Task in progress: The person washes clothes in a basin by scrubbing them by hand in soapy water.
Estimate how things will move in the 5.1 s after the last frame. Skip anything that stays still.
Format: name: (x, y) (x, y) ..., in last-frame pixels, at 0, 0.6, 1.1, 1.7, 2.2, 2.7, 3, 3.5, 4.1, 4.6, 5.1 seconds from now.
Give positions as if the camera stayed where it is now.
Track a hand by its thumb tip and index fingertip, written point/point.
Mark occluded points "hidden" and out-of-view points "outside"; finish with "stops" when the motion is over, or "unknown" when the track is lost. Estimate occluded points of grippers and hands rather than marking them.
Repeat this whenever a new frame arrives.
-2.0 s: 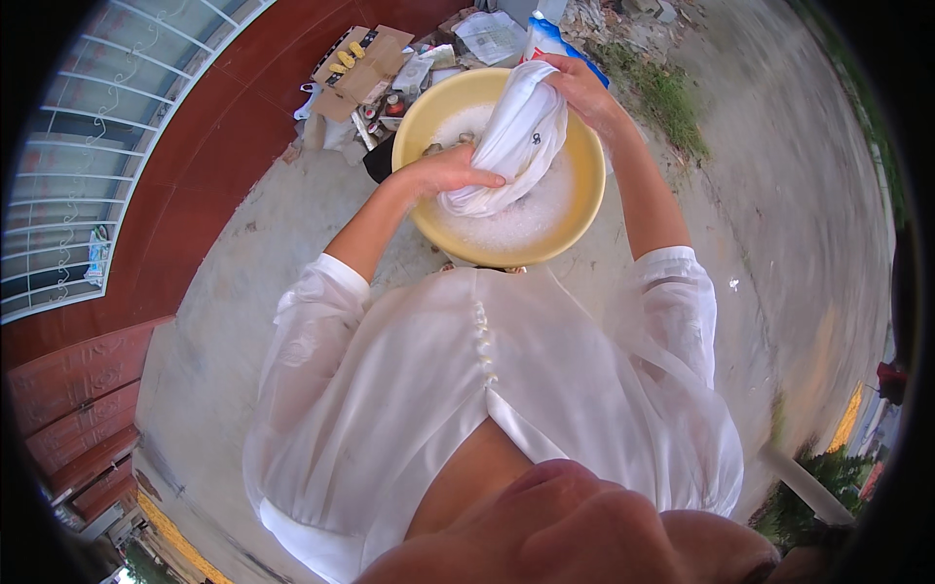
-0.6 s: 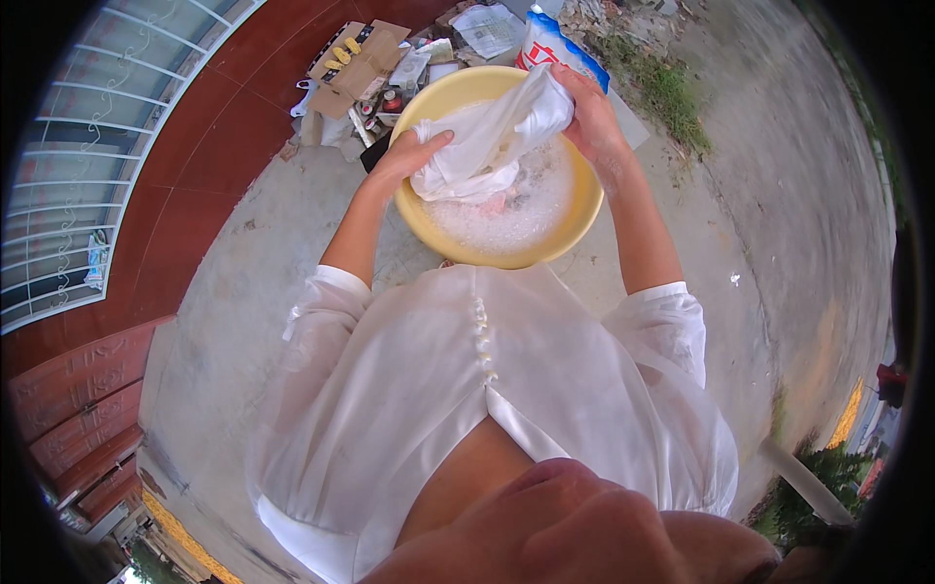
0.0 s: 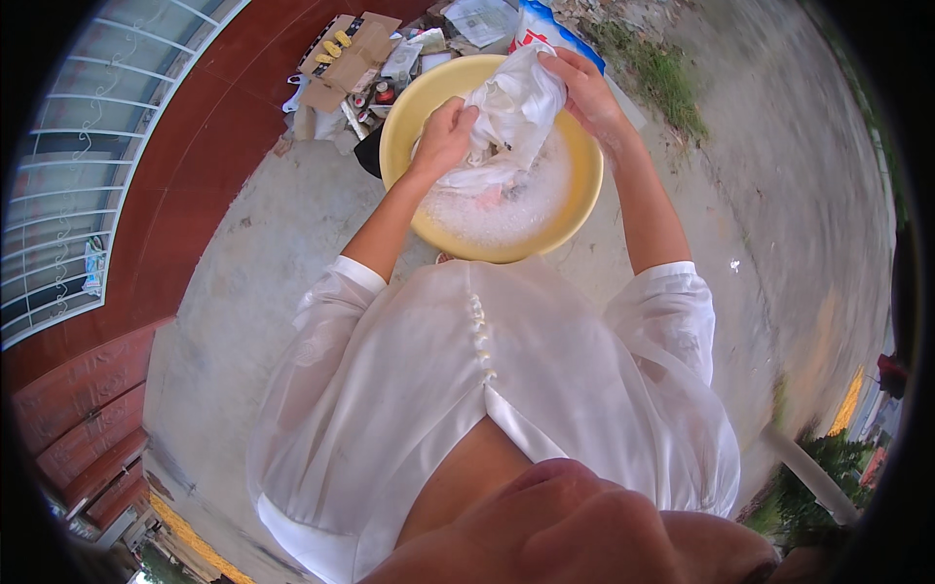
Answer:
white garment with small black logo: (505, 123) (459, 121) (438, 128) (457, 135) (488, 114) (495, 122) (487, 121) (458, 75) (453, 91) (508, 138) (475, 122)
left hand: (480, 114)/(479, 120) (455, 40)/(445, 48) (431, 41)/(437, 44) (447, 69)/(440, 62) (424, 92)/(434, 102) (495, 144)/(500, 138) (455, 94)/(474, 88) (365, 11)/outside (407, 28)/(435, 29) (485, 148)/(484, 129) (398, 62)/(407, 74)
right hand: (544, 56)/(532, 54) (506, 140)/(504, 135) (452, 140)/(450, 129) (493, 115)/(476, 117) (560, 80)/(552, 67) (518, 107)/(512, 93) (516, 101)/(509, 91) (557, 64)/(534, 31) (508, 144)/(513, 139) (526, 90)/(514, 98) (538, 160)/(544, 161)

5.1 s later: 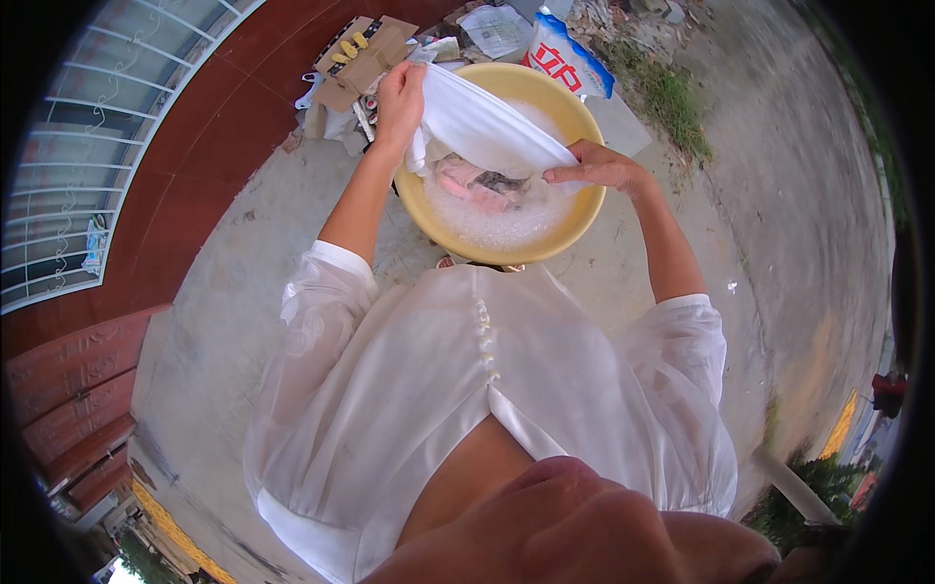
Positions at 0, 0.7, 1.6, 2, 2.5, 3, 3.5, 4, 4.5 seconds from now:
white garment with small black logo: (489, 128) (515, 127) (512, 147) (512, 156) (500, 154) (486, 118) (494, 130) (502, 144) (493, 158)
pink patterned garment: (479, 182) (479, 182) (479, 182) (479, 182) (479, 182) (479, 182) (479, 182) (479, 182) (494, 195)
left hand: (419, 64)/(427, 77) (509, 150)/(511, 140) (485, 171)/(492, 166) (466, 151)/(450, 147) (447, 116)/(430, 111) (484, 132)/(477, 119) (496, 119)/(495, 126) (492, 157)/(478, 130) (480, 150)/(475, 147)
right hand: (549, 169)/(553, 171) (540, 115)/(518, 105) (563, 152)/(572, 149) (564, 138)/(554, 138) (562, 174)/(565, 154) (493, 135)/(500, 123) (516, 130)/(517, 143) (522, 146)/(533, 129) (495, 139)/(507, 150)

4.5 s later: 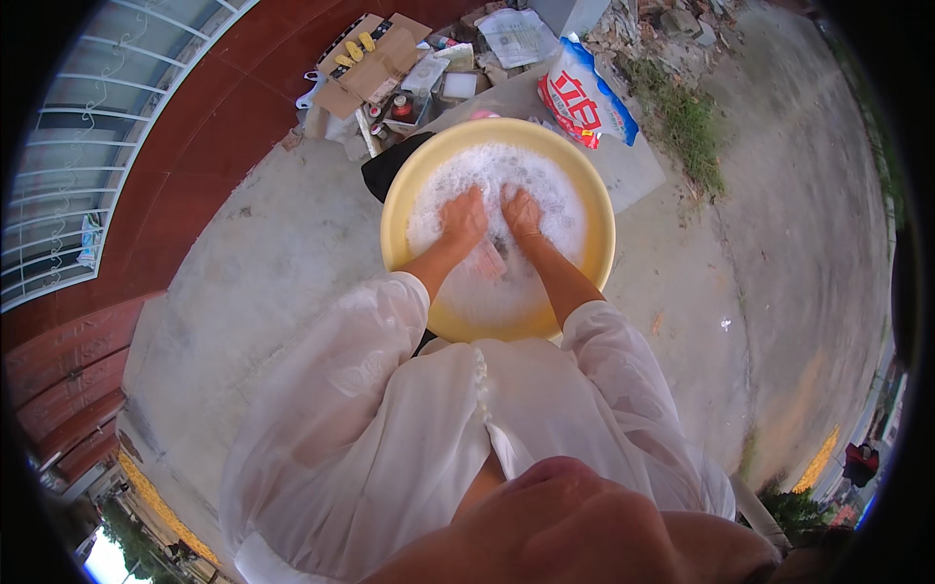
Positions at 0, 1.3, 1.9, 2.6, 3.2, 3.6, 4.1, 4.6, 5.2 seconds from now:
white garment with small black logo: (494, 212) (493, 258) (490, 263) (483, 278) hidden hidden hidden (511, 197) hidden
pink patterned garment: (489, 258) hidden (495, 228) (486, 256) (488, 268) (491, 277) (487, 260) (486, 252) (488, 227)
left hand: (480, 203)/(476, 197) (493, 214)/(487, 205) (476, 181)/(471, 195) (483, 204)/(481, 212) (472, 180)/(473, 186) (486, 223)/(482, 199) (482, 207)/(477, 206) (492, 211)/(482, 188) (483, 204)/(481, 189)
right hand: (500, 189)/(510, 201) (508, 204)/(514, 210) (541, 192)/(539, 204) (512, 194)/(510, 203) (510, 223)/(513, 214) (496, 222)/(501, 200) (510, 181)/(515, 187) (508, 253)/(505, 229) (508, 207)/(513, 208)

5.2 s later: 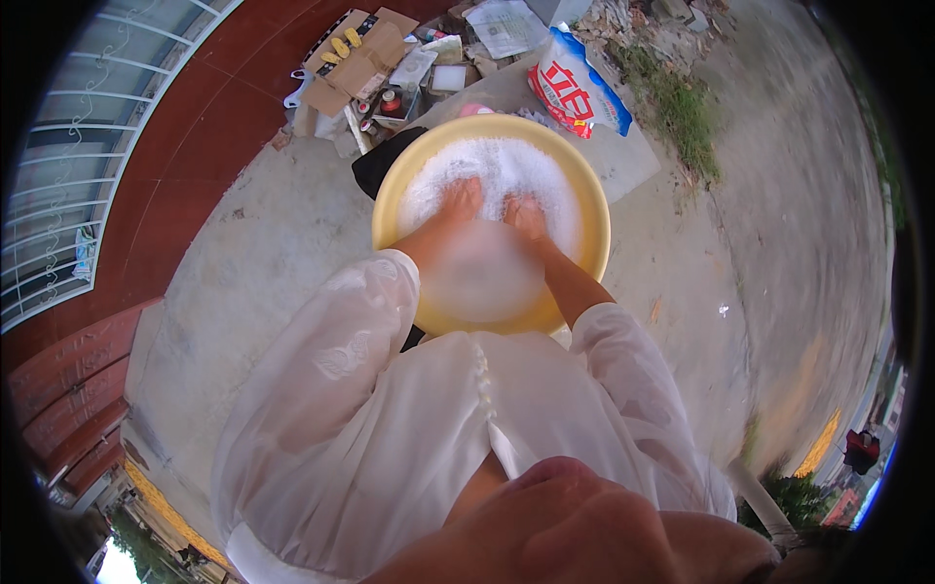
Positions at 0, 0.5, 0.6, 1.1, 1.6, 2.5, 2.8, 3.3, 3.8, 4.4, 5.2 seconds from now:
pink patterned garment: (487, 224) (488, 206) (492, 206) (464, 226) (455, 224) (482, 210) (450, 206) (480, 215) hidden hidden (459, 242)
left hand: (482, 200)/(480, 184) (458, 166)/(454, 163) (435, 161)/(435, 158) (468, 173)/(478, 173) (468, 184)/(472, 187) (453, 170)/(466, 175) (453, 181)/(467, 183) (468, 176)/(485, 179) (454, 171)/(452, 168) (456, 177)/(471, 177) (449, 176)/(465, 178)
right hand: (508, 203)/(512, 203) (533, 210)/(535, 212) (540, 218)/(543, 219) (462, 203)/(471, 190) (469, 207)/(480, 201) (480, 178)/(486, 172) (458, 194)/(464, 192) (479, 172)/(485, 178) (521, 154)/(525, 153) (480, 191)/(490, 179) (453, 206)/(465, 200)

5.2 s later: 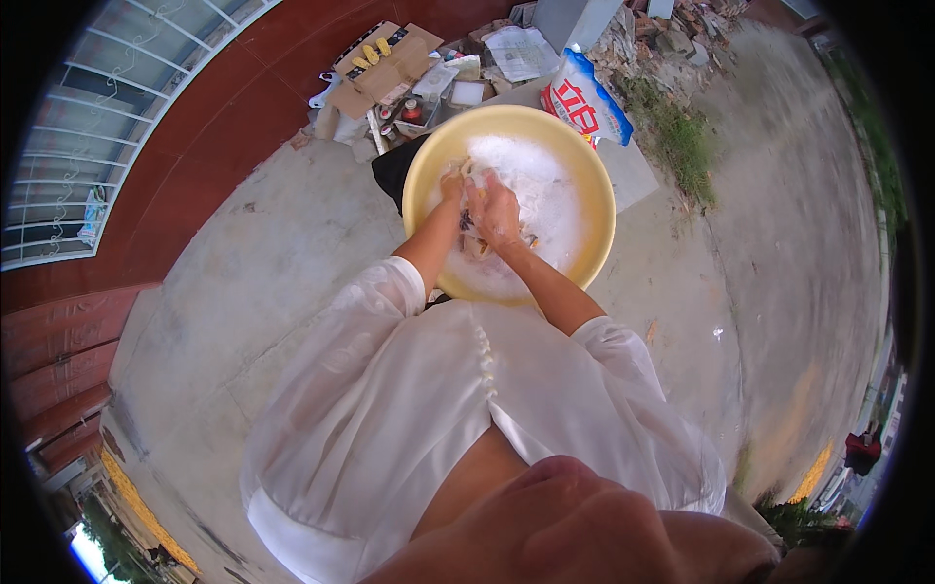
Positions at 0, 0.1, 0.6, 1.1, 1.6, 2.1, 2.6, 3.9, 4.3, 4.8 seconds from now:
pink patterned garment: (473, 222) (477, 219) (494, 203) (499, 203) hidden hidden hidden (502, 220) (506, 246) (527, 219)
left hand: (465, 165)/(478, 169) (473, 167)/(486, 171) (477, 169)/(495, 173) (474, 174)/(467, 155) (503, 190)/(498, 181) (496, 157)/(486, 155) (487, 200)/(482, 196) (491, 205)/(486, 208) (496, 192)/(489, 198) (524, 174)/(517, 169)
right hand: (473, 181)/(481, 179) (475, 179)/(485, 177) (502, 165)/(504, 175) (524, 175)/(531, 167) (514, 203)/(515, 202) (522, 199)/(513, 198) (510, 216)/(507, 204) (509, 197)/(517, 197) (510, 178)/(515, 182) (544, 187)/(543, 177)

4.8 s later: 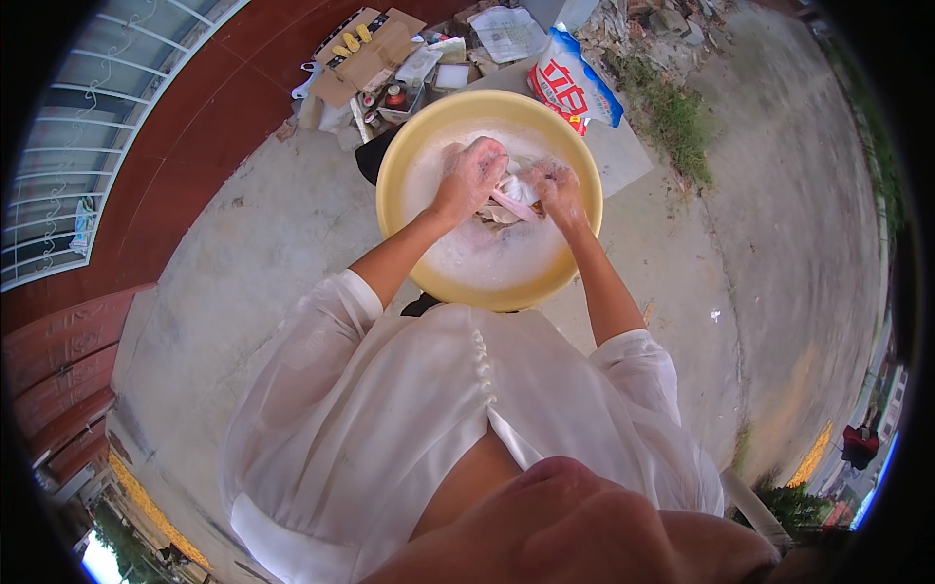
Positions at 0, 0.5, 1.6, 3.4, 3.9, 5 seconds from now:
pink patterned garment: (508, 209) (498, 223) (476, 215) (492, 228) (489, 207) hidden
left hand: (502, 162)/(496, 156) (479, 204)/(469, 185) (484, 192)/(467, 179) (483, 187)/(479, 181) (448, 138)/(447, 147) (494, 188)/(490, 176)
right hand: (526, 175)/(525, 164) (495, 177)/(501, 165) (509, 206)/(513, 180) (513, 166)/(514, 166) (553, 173)/(550, 188) (525, 163)/(520, 163)

